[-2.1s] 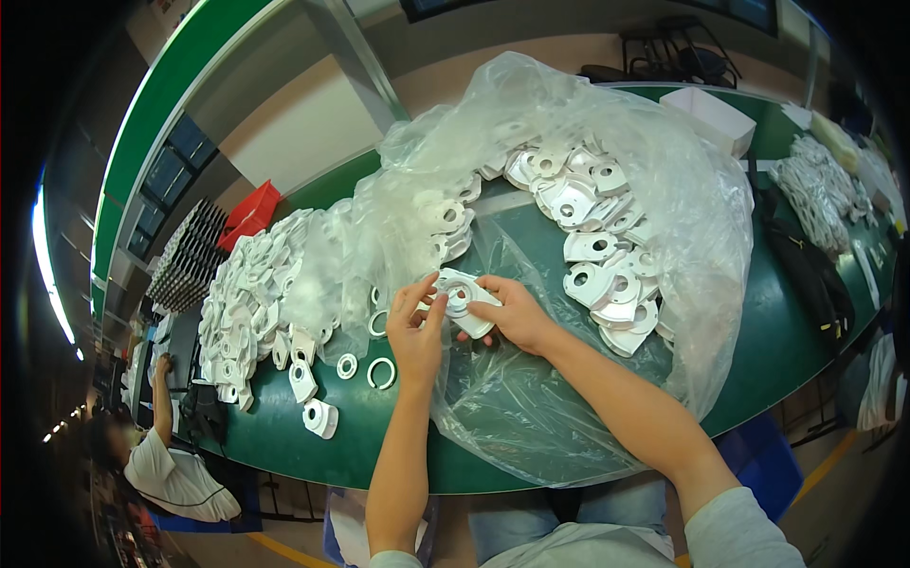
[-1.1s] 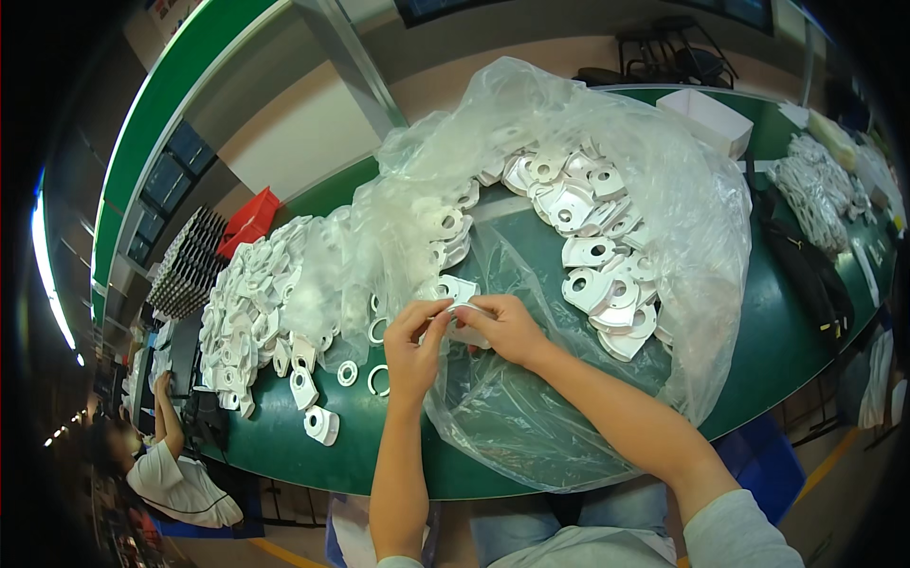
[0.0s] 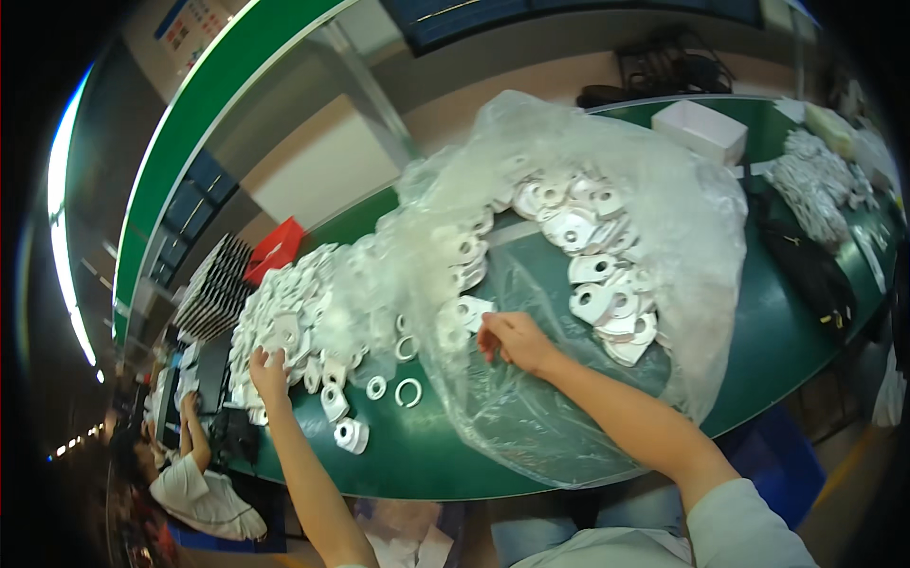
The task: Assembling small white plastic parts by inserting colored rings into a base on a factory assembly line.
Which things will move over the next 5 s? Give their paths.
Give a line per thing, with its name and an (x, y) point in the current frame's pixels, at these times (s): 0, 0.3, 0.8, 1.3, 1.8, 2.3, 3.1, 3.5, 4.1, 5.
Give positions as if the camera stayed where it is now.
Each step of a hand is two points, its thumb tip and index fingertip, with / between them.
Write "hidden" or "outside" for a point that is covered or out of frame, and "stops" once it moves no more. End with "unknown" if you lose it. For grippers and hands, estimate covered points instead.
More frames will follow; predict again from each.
white plastic base: (472, 314) (472, 314) (483, 314) (487, 298) (480, 336) (479, 333) (476, 349) (478, 345) (482, 334) (482, 345)
small white washer: (375, 388) (375, 388) (375, 388) (380, 379) (466, 328) (468, 326) (465, 346) (466, 341) (468, 331) (473, 339)
white split ring: (408, 393) (408, 393) (408, 393) (408, 393) (408, 393) (418, 388) (462, 346) (463, 341) (467, 332) (469, 340)
left hand: (282, 344)/(270, 340) (519, 376)/(521, 356) (408, 396)/(402, 388) (383, 383)/(379, 379) (463, 358)/(472, 339) (419, 399)/(408, 385) (453, 371)/(457, 328) (454, 360)/(456, 322) (451, 336)/(454, 324) (454, 342)/(463, 340)
right hand: (488, 313)/(484, 340) (517, 291)/(505, 300) (492, 341)/(499, 328) (494, 312)/(499, 305) (483, 330)/(481, 342) (483, 326)/(482, 338) (476, 332)/(476, 353) (476, 350)/(475, 350) (481, 338)/(480, 339) (471, 346)/(472, 345)

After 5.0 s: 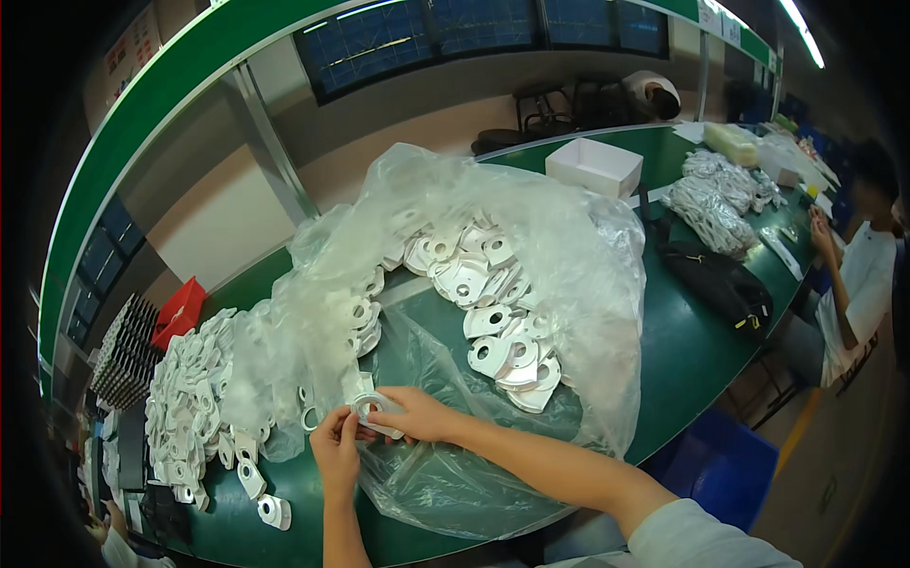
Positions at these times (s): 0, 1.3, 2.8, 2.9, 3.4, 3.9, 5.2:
white plastic base: (465, 283) (465, 283) (456, 278) (457, 280) (374, 405) (373, 420) (373, 415)
small white washer: hidden hidden hidden hidden hidden (257, 448) (364, 407)
white split ring: (310, 417) (310, 417) (310, 417) (310, 417) (310, 417) (310, 417) (328, 417)
left hand: (352, 413)/(360, 410) (379, 426)/(364, 401) (427, 451)/(422, 424) (332, 420)/(328, 409) (282, 425)/(275, 423) (268, 423)/(265, 419) (309, 420)/(307, 412)
right hand: (369, 417)/(370, 415) (374, 395)/(375, 414) (461, 300)/(453, 271) (470, 295)/(462, 261) (367, 403)/(367, 398) (375, 419)/(368, 417) (375, 427)/(363, 410)

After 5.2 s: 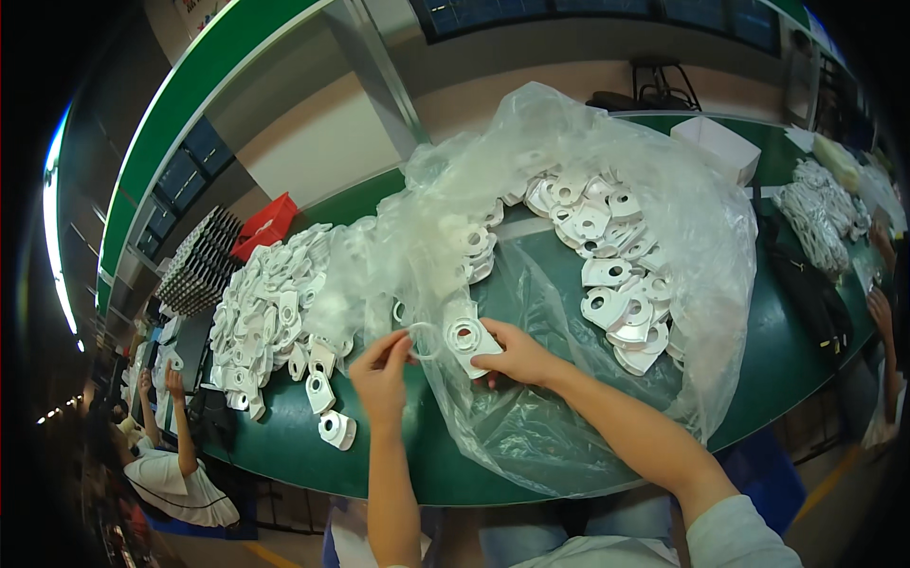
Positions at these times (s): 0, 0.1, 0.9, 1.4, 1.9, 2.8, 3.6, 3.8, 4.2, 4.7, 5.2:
white plastic base: (472, 346) (470, 349) (473, 352) (473, 354) (475, 353) (472, 366) hidden hidden hidden hidden hidden
small white washer: (464, 337) (460, 340) (463, 343) (464, 343) (465, 345) (462, 360) hidden hidden hidden hidden hidden
white split ring: (424, 341) (452, 342) (456, 343) (461, 343) (463, 345) (460, 360) hidden hidden hidden hidden hidden
white plastic base: hidden hidden hidden hidden hidden hidden hidden hidden (479, 272) (487, 284) (479, 296)
left hand: (402, 341)/(401, 332) (427, 341)/(425, 332) (430, 339)/(432, 331) (444, 346)/(445, 336) (448, 349)/(451, 342) (452, 360)/(452, 352) (393, 322)/(393, 312) (408, 334)/(409, 321) (364, 346)/(361, 335) (371, 353)/(361, 339) (370, 320)/(368, 313)
right hand: (472, 358)/(462, 339) (472, 364)/(460, 340) (470, 359)/(460, 347) (471, 360)/(460, 346) (471, 345)/(466, 348) (474, 335)/(469, 348) (490, 323)/(480, 332) (493, 322)/(485, 316) (498, 292)/(486, 263) (496, 294)/(502, 279) (490, 310)/(487, 303)

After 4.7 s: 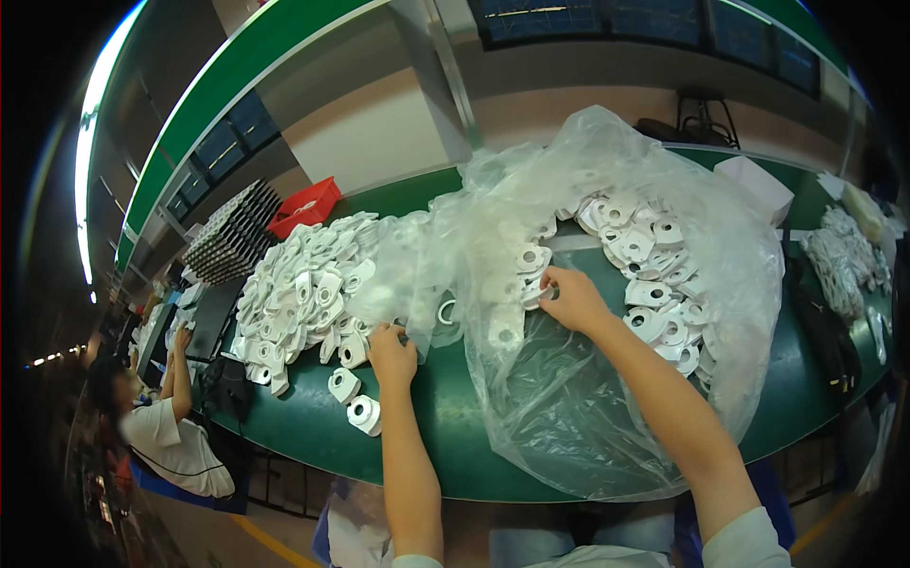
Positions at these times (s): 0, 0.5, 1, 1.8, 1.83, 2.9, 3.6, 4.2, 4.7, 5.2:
white plastic base: (535, 291) (530, 300) (528, 354) (528, 345) (527, 345) (527, 342) stops
small white washer: hidden (426, 313) (514, 331) stops
white split ring: (448, 311) (448, 311) (448, 311) (448, 311) (448, 311) (445, 342) (510, 331) stops
left hand: (408, 344)/(399, 329) (420, 310)/(419, 303) (506, 331)/(510, 313) (433, 316)/(435, 320) (432, 320)/(432, 321) (440, 334)/(437, 327) (495, 333)/(495, 330) stops
right hand: (542, 302)/(550, 287) (539, 315)/(535, 308) (524, 338)/(509, 344) (529, 334)/(521, 343) (529, 334)/(521, 344) (524, 339)/(516, 342) (534, 324)/(513, 335) (525, 341)/(510, 336) (525, 341)/(512, 336) (533, 326)/(512, 335)

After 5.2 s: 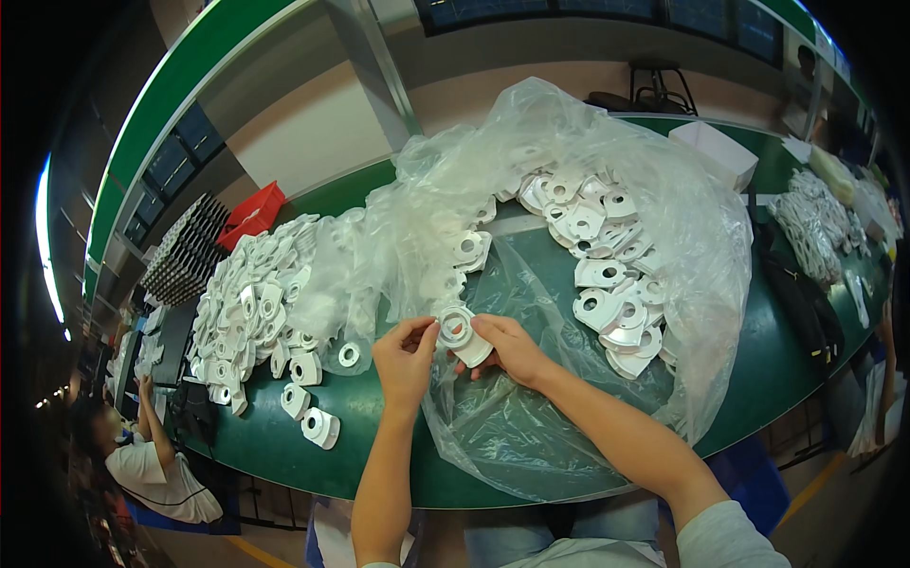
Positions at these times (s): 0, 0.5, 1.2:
right hand: (474, 321)/(454, 332) (466, 340)/(454, 333) (466, 344)/(453, 330)

